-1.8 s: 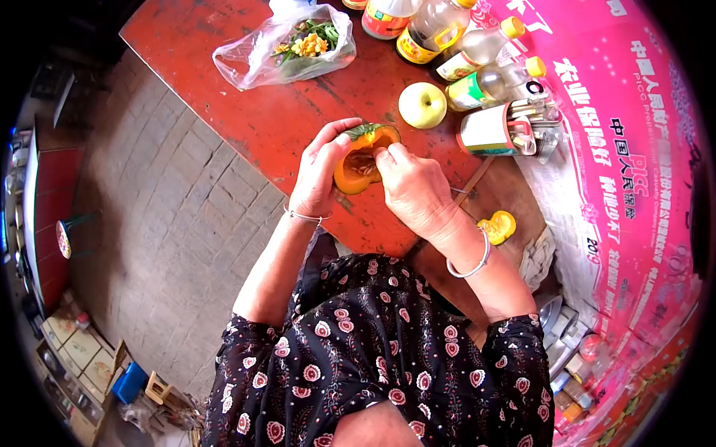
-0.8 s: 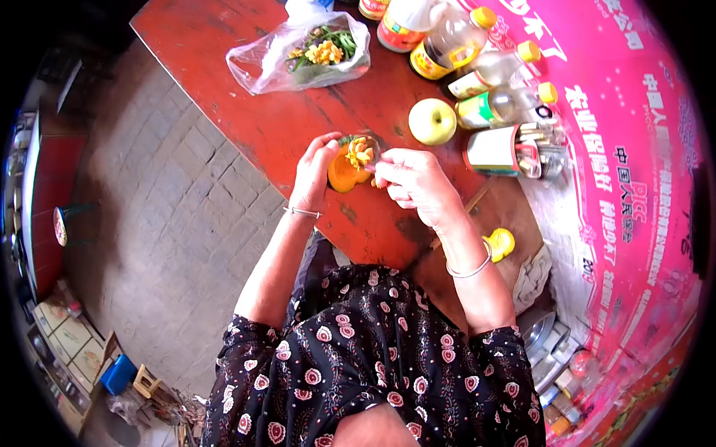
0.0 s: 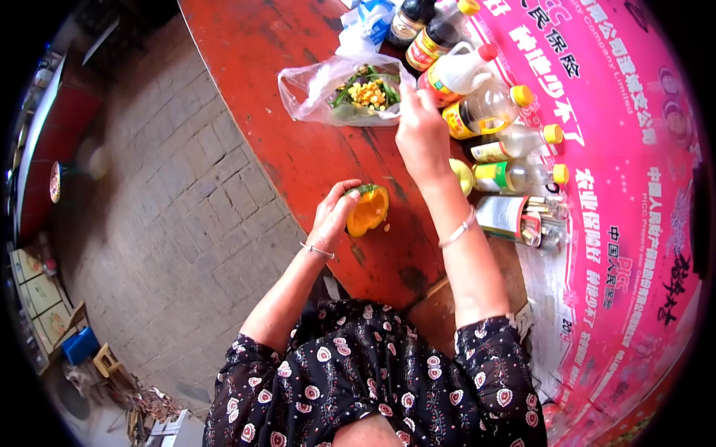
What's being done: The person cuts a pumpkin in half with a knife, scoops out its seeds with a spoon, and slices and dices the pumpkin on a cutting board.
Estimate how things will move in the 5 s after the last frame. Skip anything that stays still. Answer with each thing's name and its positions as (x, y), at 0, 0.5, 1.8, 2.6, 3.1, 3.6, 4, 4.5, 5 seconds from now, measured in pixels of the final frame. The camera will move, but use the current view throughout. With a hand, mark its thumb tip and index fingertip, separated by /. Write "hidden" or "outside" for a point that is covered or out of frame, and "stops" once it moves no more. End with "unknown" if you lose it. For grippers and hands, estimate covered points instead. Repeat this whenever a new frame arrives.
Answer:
hollowed green-skinned pumpkin half: (367, 209) (370, 212) (366, 217) (356, 206) (344, 201) (332, 191) (325, 185) (322, 188) (319, 196)
metal spoon: (399, 89) (413, 91) (408, 213) (405, 199) (405, 91) (376, 154) (387, 156) (402, 99) (383, 221)
left hand: (355, 194)/(360, 185) (357, 196)/(361, 186) (345, 202)/(359, 189) (330, 193)/(342, 179) (314, 189)/(331, 179) (296, 180)/(320, 167) (288, 177)/(310, 162) (288, 177)/(312, 169) (289, 184)/(308, 176)
right hand: (411, 108)/(406, 85) (420, 108)/(423, 81) (388, 218)/(399, 210) (398, 199)/(398, 198) (394, 103)/(391, 100) (363, 169)/(371, 161) (374, 170)/(376, 166) (387, 114)/(393, 106) (389, 229)/(391, 222)

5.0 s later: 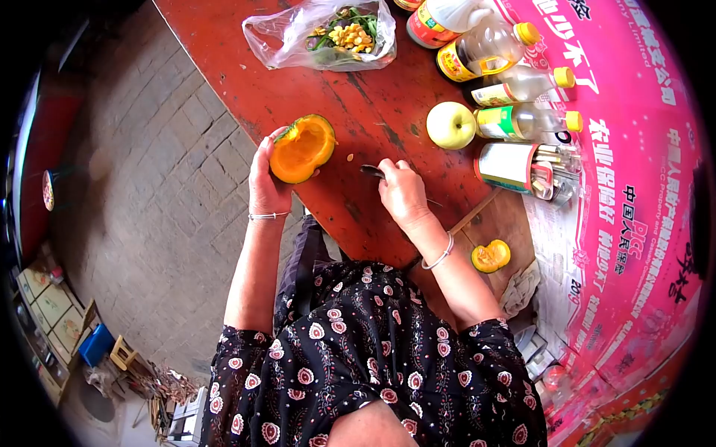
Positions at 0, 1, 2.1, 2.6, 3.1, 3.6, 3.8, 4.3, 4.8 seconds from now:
hollowed green-skinned pumpkin half: (301, 149) (305, 149) (285, 149) (279, 147) (279, 145) (279, 140) (285, 125) (284, 105) (293, 119)
metal spoon: (377, 172) (380, 24) (341, 155) (339, 158) (380, 58) (389, 31) (376, 41) (340, 74) outside
left hand: (266, 140)/(288, 128) (266, 142)/(288, 128) (244, 145)/(276, 131) (242, 145)/(275, 129) (242, 143)/(273, 128) (240, 138)/(276, 120) (241, 123)/(280, 104) (236, 109)/(274, 86) (245, 118)/(275, 103)
right hand: (385, 180)/(386, 172) (371, 30)/(372, 22) (351, 157)/(347, 151) (346, 164)/(345, 156) (370, 72)/(376, 65) (382, 17)/(370, 19) (365, 37)/(356, 39) (320, 93)/(324, 83) (351, 9)/(348, 5)

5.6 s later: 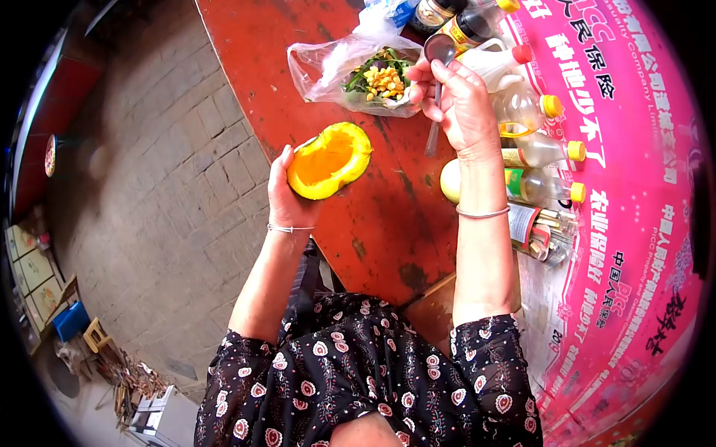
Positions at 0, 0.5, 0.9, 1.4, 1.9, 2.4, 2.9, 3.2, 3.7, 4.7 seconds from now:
hollowed green-skinned pumpkin half: (329, 161) (334, 167) (328, 165) (336, 163) (371, 179) (398, 210) (398, 220) (402, 223) (406, 229) (350, 193)
metal spoon: (439, 80) (469, 52) (445, 62) (432, 122) (454, 177) (431, 195) (415, 222) (431, 211) (418, 237) (405, 72)
left hand: (284, 148)/(318, 140) (288, 152)/(324, 143) (281, 153)/(318, 144) (285, 149)/(326, 143) (313, 147)/(366, 152) (350, 169)/(400, 176) (371, 191)/(397, 190) (376, 193)/(402, 190) (397, 214)/(407, 188) (314, 177)/(338, 165)
right hand: (437, 60)/(423, 65) (441, 57)/(445, 39) (423, 49)/(409, 44) (399, 120)/(397, 128) (448, 185)/(451, 157) (454, 215)/(451, 188) (434, 241)/(435, 232) (451, 233)/(449, 206) (438, 252)/(441, 251) (419, 86)/(411, 62)

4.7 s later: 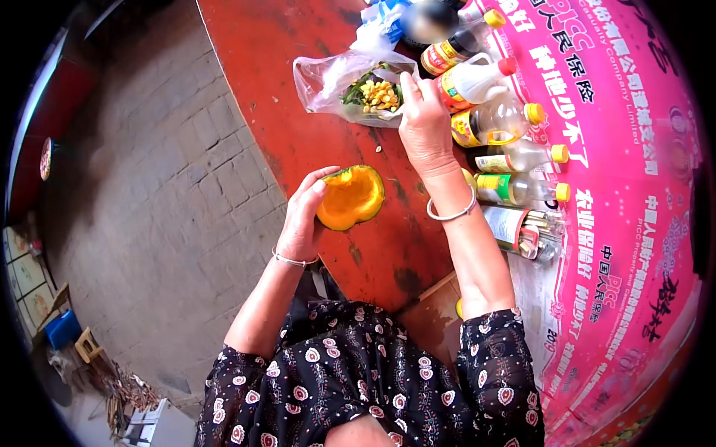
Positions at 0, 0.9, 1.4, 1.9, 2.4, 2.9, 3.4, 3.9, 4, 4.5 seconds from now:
hollowed green-skinned pumpkin half: (350, 197) (369, 212) (370, 221) (377, 220) (384, 221) (387, 223) (388, 217) (358, 193) (362, 195) (394, 215)
metal spoon: (401, 85) (425, 201) (401, 230) (395, 218) (392, 215) (390, 221) (406, 234) (402, 227) (391, 225) (398, 240)
left hand: (318, 180)/(338, 171) (298, 176)/(366, 174) (297, 182)/(369, 184) (321, 180)/(378, 197) (345, 187)/(387, 198) (352, 191)/(392, 193) (365, 207)/(381, 179) (320, 173)/(354, 164) (321, 170)/(359, 167) (374, 184)/(402, 188)
right hand: (412, 98)/(405, 76) (435, 216)/(434, 191) (428, 241)/(418, 214) (416, 243)/(415, 207) (410, 240)/(414, 214) (406, 243)/(408, 218) (426, 257)/(419, 231) (404, 237)/(400, 228) (394, 235)/(391, 230) (442, 257)/(453, 246)

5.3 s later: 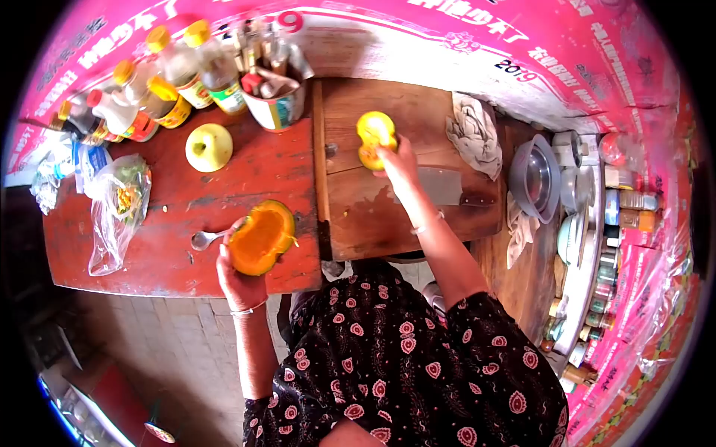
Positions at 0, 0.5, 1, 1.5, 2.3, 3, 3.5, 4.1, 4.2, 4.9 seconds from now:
hollowed green-skinned pumpkin half: (262, 237) (379, 196) (381, 197) (384, 203) stops
pumpkin half with seeds: (376, 139) (359, 89) stops
steel cleaver: (439, 187) (439, 187) (431, 190) (452, 177) (406, 189) (397, 185) (393, 183) (403, 193) stops
left hand: (219, 250)/(239, 222) (393, 211)/(397, 177) (401, 216)/(381, 183) (401, 217)/(376, 195) (370, 174)/(353, 158) (346, 160)/(355, 161) (343, 155)/(352, 157) (353, 166)/(363, 167) stops
right hand: (374, 146)/(386, 134) (452, 162)/(459, 144) (461, 213)/(458, 187) (480, 206)/(477, 188) (443, 194)/(435, 186) (435, 192)/(427, 186) (431, 188)/(428, 184) (442, 199)/(433, 192) stops

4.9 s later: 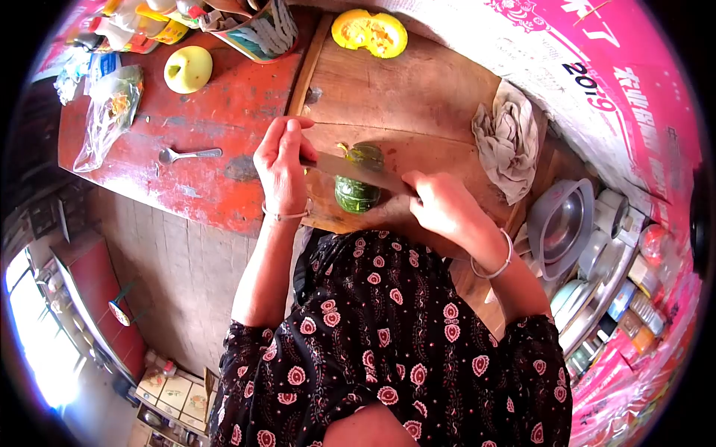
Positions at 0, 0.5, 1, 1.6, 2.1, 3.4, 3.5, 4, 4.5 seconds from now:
steel cleaver: (359, 173) (359, 184) (355, 175) (356, 200) (352, 194) (352, 205) (351, 204) (351, 192) (350, 221)
left hand: (291, 120)/(312, 125) (293, 131)/(311, 137) (298, 132)/(313, 138) (287, 155)/(308, 160) (286, 148)/(304, 152) (284, 162)/(306, 165) (284, 159)/(305, 163) (289, 152)/(306, 155) (283, 180)/(304, 182)
right hand: (416, 199)/(414, 193) (416, 210)/(416, 202) (408, 189)/(407, 188) (420, 220)/(412, 207) (414, 214)/(415, 206) (416, 223)/(415, 218) (413, 224)/(413, 218) (406, 206)/(407, 201) (415, 240)/(416, 231)

